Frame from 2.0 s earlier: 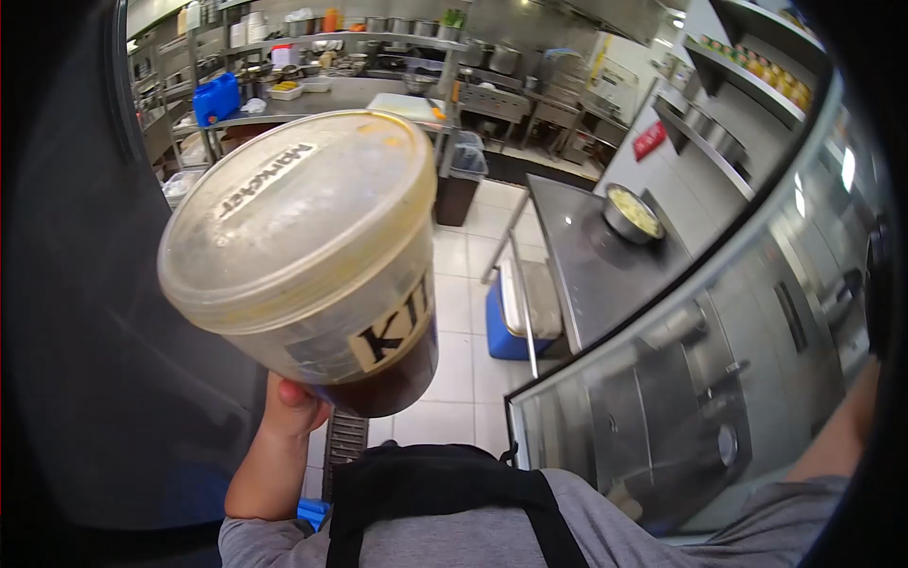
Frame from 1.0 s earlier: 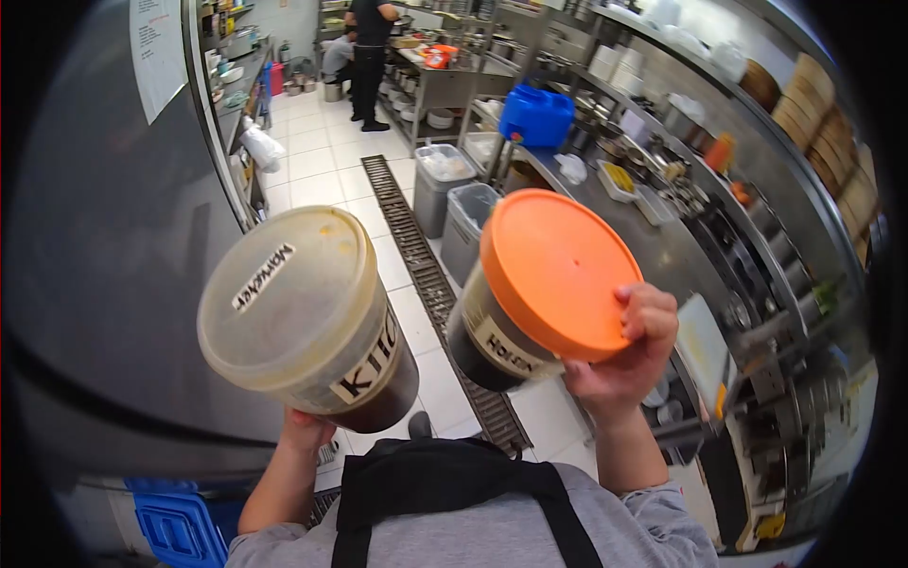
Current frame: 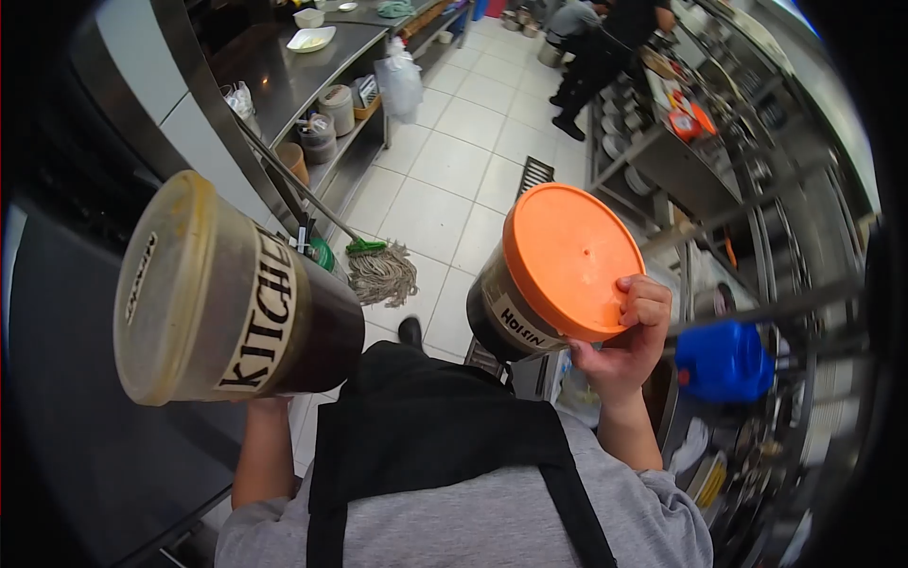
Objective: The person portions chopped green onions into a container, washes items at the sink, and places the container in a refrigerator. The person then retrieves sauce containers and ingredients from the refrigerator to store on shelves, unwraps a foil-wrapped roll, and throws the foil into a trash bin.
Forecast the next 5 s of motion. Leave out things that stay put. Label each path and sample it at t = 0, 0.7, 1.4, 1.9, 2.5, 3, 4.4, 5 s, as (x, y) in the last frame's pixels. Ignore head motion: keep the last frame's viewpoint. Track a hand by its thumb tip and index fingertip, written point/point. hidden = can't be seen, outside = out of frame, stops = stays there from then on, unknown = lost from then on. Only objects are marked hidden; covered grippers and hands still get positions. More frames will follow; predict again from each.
clear sauce tub labeled KITCHEN: (234, 301) (295, 111) (335, 124) (347, 165) (352, 179) (369, 161) (317, 209) hidden
orange-lidded hoisin sauce tub: (553, 273) (447, 88) (381, 133) (372, 144) stops
left hand: (252, 297)/(273, 272) (318, 100)/(319, 101) (335, 133)/(327, 138) (349, 171)/(339, 176) (356, 180)/(345, 187) (377, 160)/(358, 170) (320, 205)/(317, 224) (487, 289)/(486, 291)
right hand: (538, 301)/(603, 285) (462, 101)/(471, 83) (392, 141)/(391, 131) (375, 145)/(373, 138) (373, 166)/(364, 162) (374, 135)/(373, 159) (411, 181)/(411, 184) (447, 167)/(442, 168)

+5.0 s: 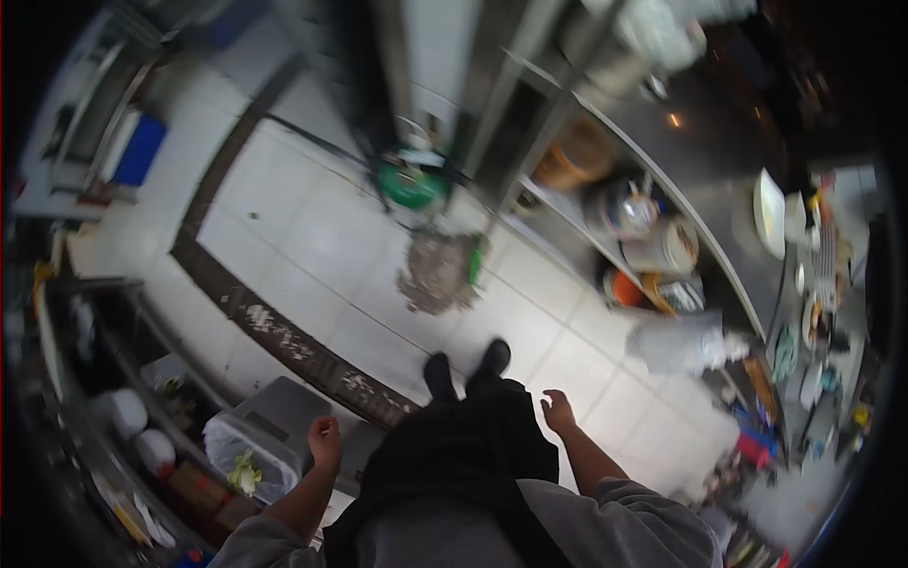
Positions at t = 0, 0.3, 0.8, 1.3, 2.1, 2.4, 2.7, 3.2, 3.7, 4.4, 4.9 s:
left hand: (335, 418)/(335, 417) (175, 342)/(170, 329) (86, 283)/(85, 275) (56, 166)/(55, 167) unknown
right hand: (540, 401)/(543, 393) (414, 322)/(409, 313) (77, 169)/(71, 161) unknown

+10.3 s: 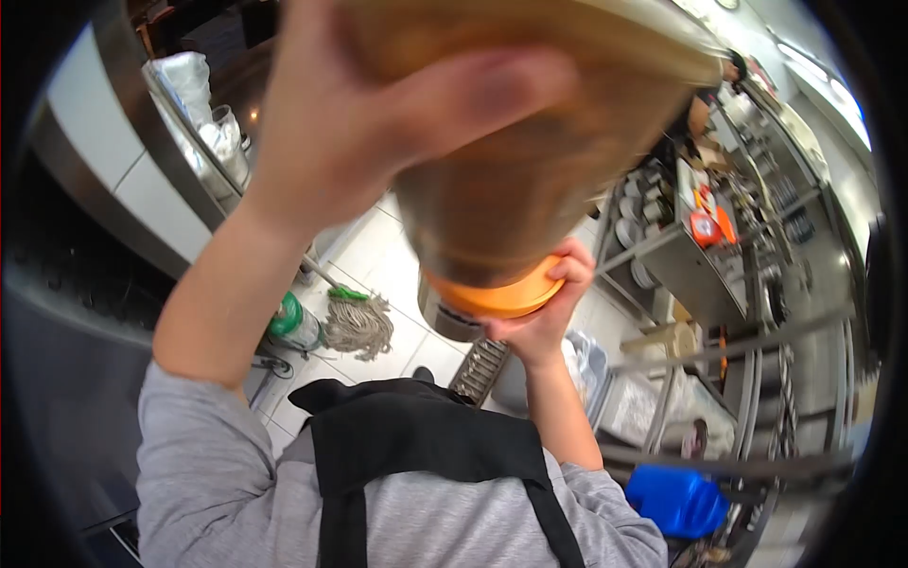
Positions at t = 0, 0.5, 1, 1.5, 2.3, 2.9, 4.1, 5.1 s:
brown sauce tub with translucent lid: (525, 142) (376, 97) (388, 169) (392, 202) (393, 187) (355, 200) (325, 221) hidden
orange-lidded white pepper tub: (480, 298) (446, 170) (397, 180) (379, 169) (381, 167) (380, 178) (380, 178) hidden
left hand: (498, 74)/outside (324, 111)/(330, 109) (370, 175)/(364, 176) (379, 205)/(368, 207) (381, 203)/(371, 203) (358, 221)/(340, 219) (504, 426)/(487, 433) outside
right hand: (471, 315)/(553, 268) (449, 188)/(472, 161) (401, 186)/(409, 171) (379, 177)/(390, 163) (381, 168)/(388, 153) (434, 215)/(429, 200) (489, 218)/(485, 216) (204, 543)/(193, 547)

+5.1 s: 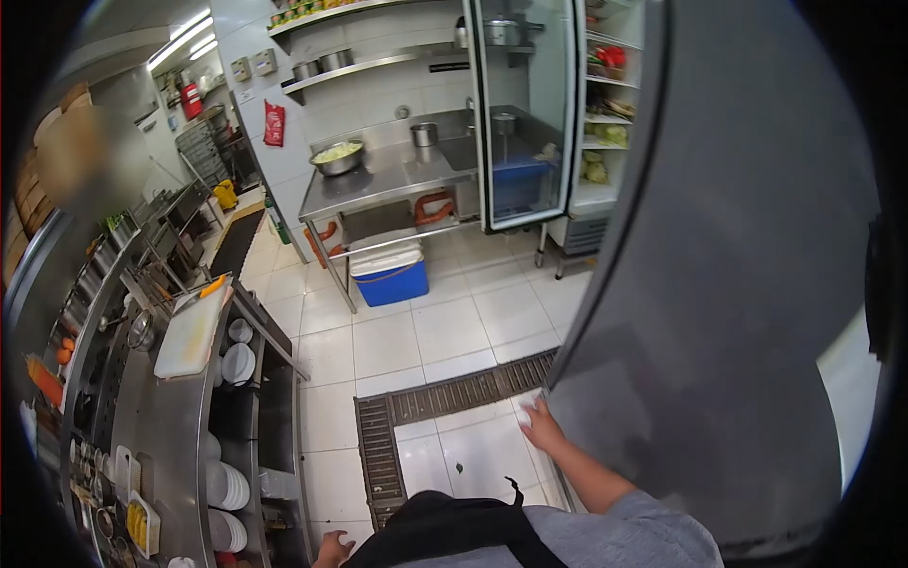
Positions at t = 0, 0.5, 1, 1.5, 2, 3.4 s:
left hand: (354, 549)/(349, 541) (403, 342)/(405, 333) (536, 95)/(543, 85) (591, 82)/(602, 72) (633, 81)/(637, 75) (600, 66)/(595, 53)
right hand: (522, 427)/(525, 405) (456, 280)/(459, 266) (524, 115)/(531, 108) (614, 116)/(621, 112) (643, 102)/(647, 96) (587, 21)/(586, 20)

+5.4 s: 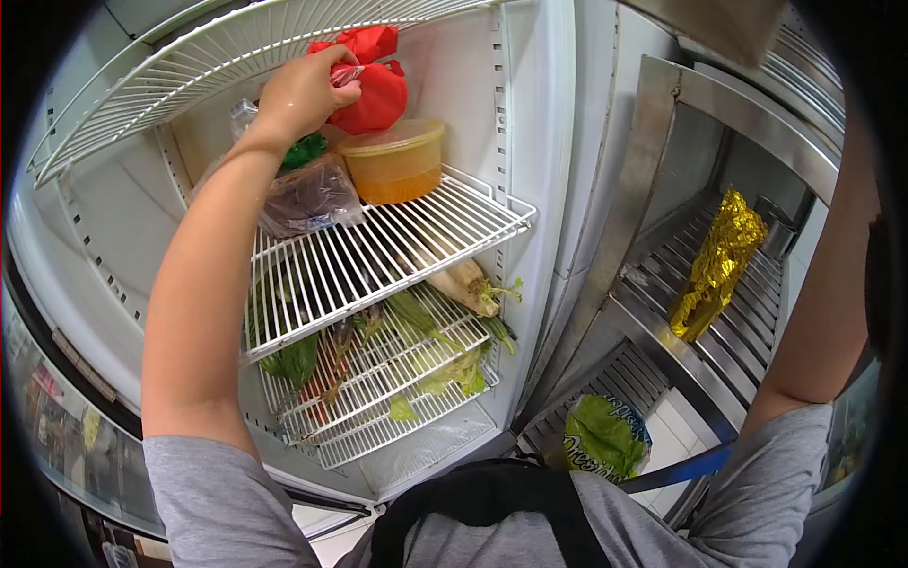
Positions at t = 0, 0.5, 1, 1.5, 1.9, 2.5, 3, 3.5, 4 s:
plain translucent tub with orange lid: (709, 26) (692, 233) (637, 401) (648, 443) (503, 530) outside (305, 565) hidden hidden
red bag with green and white print: (362, 82) (389, 81) (397, 84) (395, 94) (395, 94) (387, 78) (450, 80) outside hidden
left hand: (355, 86)/(356, 61) (409, 142)/(406, 90) (400, 133)/(394, 83) (631, 475)/(600, 393) (450, 542)/(468, 513) outside outside/(275, 555) unknown

